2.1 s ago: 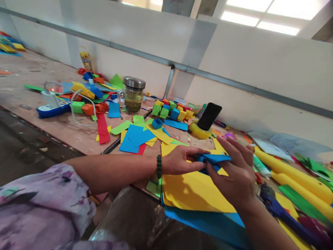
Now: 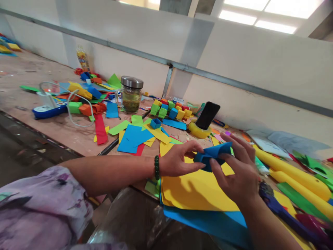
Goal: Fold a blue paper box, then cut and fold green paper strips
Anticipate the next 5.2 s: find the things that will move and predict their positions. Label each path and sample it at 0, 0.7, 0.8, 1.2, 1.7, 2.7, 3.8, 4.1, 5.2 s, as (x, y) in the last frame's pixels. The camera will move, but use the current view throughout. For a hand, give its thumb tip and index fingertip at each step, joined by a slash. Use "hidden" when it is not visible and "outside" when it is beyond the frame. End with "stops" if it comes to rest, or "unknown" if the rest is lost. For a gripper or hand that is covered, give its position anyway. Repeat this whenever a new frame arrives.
small blue folded paper box: (212, 156) (211, 156) (211, 155) (211, 156) (206, 160) (206, 160) (207, 160) (207, 160) (201, 164)
left hand: (205, 166)/(203, 155) (203, 164)/(203, 154) (203, 163)/(204, 154) (203, 164)/(204, 156) (197, 157)/(200, 157) (196, 155)/(200, 155) (197, 156)/(200, 157) (197, 157)/(200, 158) (194, 160)/(197, 158)
right hand: (212, 159)/(214, 160) (212, 157)/(214, 160) (210, 158)/(212, 158) (210, 158)/(213, 162) (206, 158)/(211, 165) (201, 159)/(208, 162) (201, 158)/(206, 164) (201, 158)/(208, 168) (199, 161)/(201, 169)

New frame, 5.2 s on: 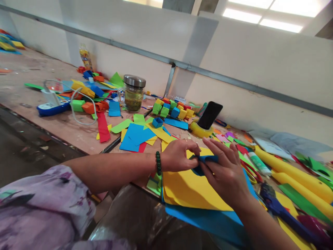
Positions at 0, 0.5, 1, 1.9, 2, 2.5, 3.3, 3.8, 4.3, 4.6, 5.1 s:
small blue folded paper box: (203, 163) (202, 159) (204, 154) (209, 163) (209, 163) (200, 164) (196, 145) (193, 147) (196, 150) stops
left hand: (196, 159)/(199, 158) (195, 158)/(197, 159) (196, 154)/(197, 156) (206, 165)/(211, 154) (206, 165)/(212, 153) (196, 158)/(206, 160) (194, 145)/(197, 149) (198, 146)/(198, 152) (196, 151)/(200, 153) (197, 152)/(198, 154) (198, 154)/(198, 155)
right hand: (201, 161)/(203, 169) (205, 160)/(203, 163) (208, 155)/(209, 158) (209, 160)/(208, 158) (209, 160)/(208, 159) (203, 157)/(201, 154) (205, 150)/(203, 146) (203, 152)/(199, 152) (203, 150)/(200, 156) (204, 152)/(201, 161) (196, 156)/(198, 151)

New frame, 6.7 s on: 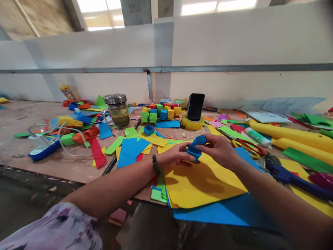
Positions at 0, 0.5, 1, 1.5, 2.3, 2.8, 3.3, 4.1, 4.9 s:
small blue folded paper box: (196, 149) (197, 152) (197, 154) (198, 156) (188, 149) (188, 143) (189, 147) (192, 158) (192, 168)
left hand: (196, 158)/(200, 146) (196, 153)/(203, 141) (194, 145)/(202, 143) (199, 154)/(200, 150) (193, 151)/(192, 153) (193, 143)/(191, 144) (192, 147)/(193, 150) (193, 159)/(189, 164) (188, 163)/(188, 161)
right hand: (194, 145)/(195, 146) (202, 148)/(200, 148) (202, 151)/(197, 151) (195, 150)/(196, 151) (195, 141)/(192, 142) (193, 153)/(196, 136) (196, 150)/(192, 143) (191, 152)/(192, 151) (190, 160)/(193, 162)

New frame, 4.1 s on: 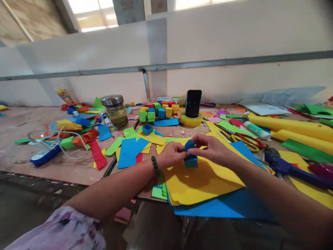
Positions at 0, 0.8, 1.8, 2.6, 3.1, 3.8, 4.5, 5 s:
small blue folded paper box: (190, 155) (191, 164) (187, 156) (190, 156) (192, 165) (190, 168) (192, 165) (191, 165)
left hand: (191, 155)/(188, 161) (187, 160)/(187, 158) (188, 138)/(197, 151) (193, 164)/(193, 157) (192, 178)/(195, 163) (178, 168)/(187, 170) (184, 174)/(190, 168) (190, 180)/(193, 158)
right hand: (189, 149)/(190, 148) (189, 157)/(191, 158) (193, 152)/(194, 155) (194, 155)/(189, 146) (204, 172)/(197, 174) (203, 169)/(193, 174) (203, 170)/(192, 170) (197, 175)/(194, 172)

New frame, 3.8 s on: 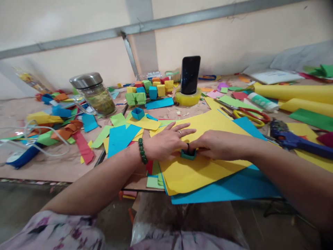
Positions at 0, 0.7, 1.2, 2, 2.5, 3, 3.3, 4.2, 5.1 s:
small blue folded paper box: (188, 153) (190, 149) (189, 149) (185, 148) (189, 153) (191, 150) (188, 148) (197, 152) (190, 141)
left hand: (175, 154)/(185, 155) (181, 159)/(188, 152) (188, 166)/(191, 141) (186, 160)/(187, 146) (187, 164)/(196, 145) unknown
right hand: (203, 152)/(192, 158) (203, 153)/(190, 155) (195, 160)/(192, 156) (190, 166)/(188, 156) (191, 145)/(187, 147) (198, 143)/(197, 147) (192, 143)/(193, 143) (204, 147)/(207, 149) (194, 140)/(197, 141)

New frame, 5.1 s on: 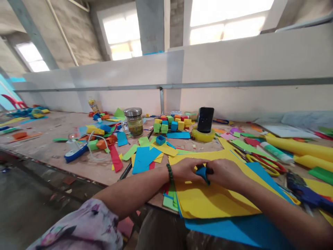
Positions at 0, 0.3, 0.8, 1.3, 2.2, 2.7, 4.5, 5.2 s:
small blue folded paper box: (203, 174) (196, 166) (196, 175) (174, 156) (169, 147) stops
blue rectangular paper strip: (141, 160) (141, 160) (141, 160) (141, 160) (141, 160) (141, 160) (251, 233) (216, 193)
left hand: (207, 185)/(212, 163) (197, 177)/(201, 161) (195, 186)/(200, 172) (181, 162)/(176, 160) (198, 209)/(187, 179) (161, 178)/(155, 167) (218, 225)/(220, 215) (201, 212)/(200, 188)
right hand: (208, 172)/(210, 175) (201, 161)/(204, 164) (200, 182)/(201, 187) (227, 191)/(226, 180) (221, 202)/(217, 196) (225, 203)/(220, 200) unknown

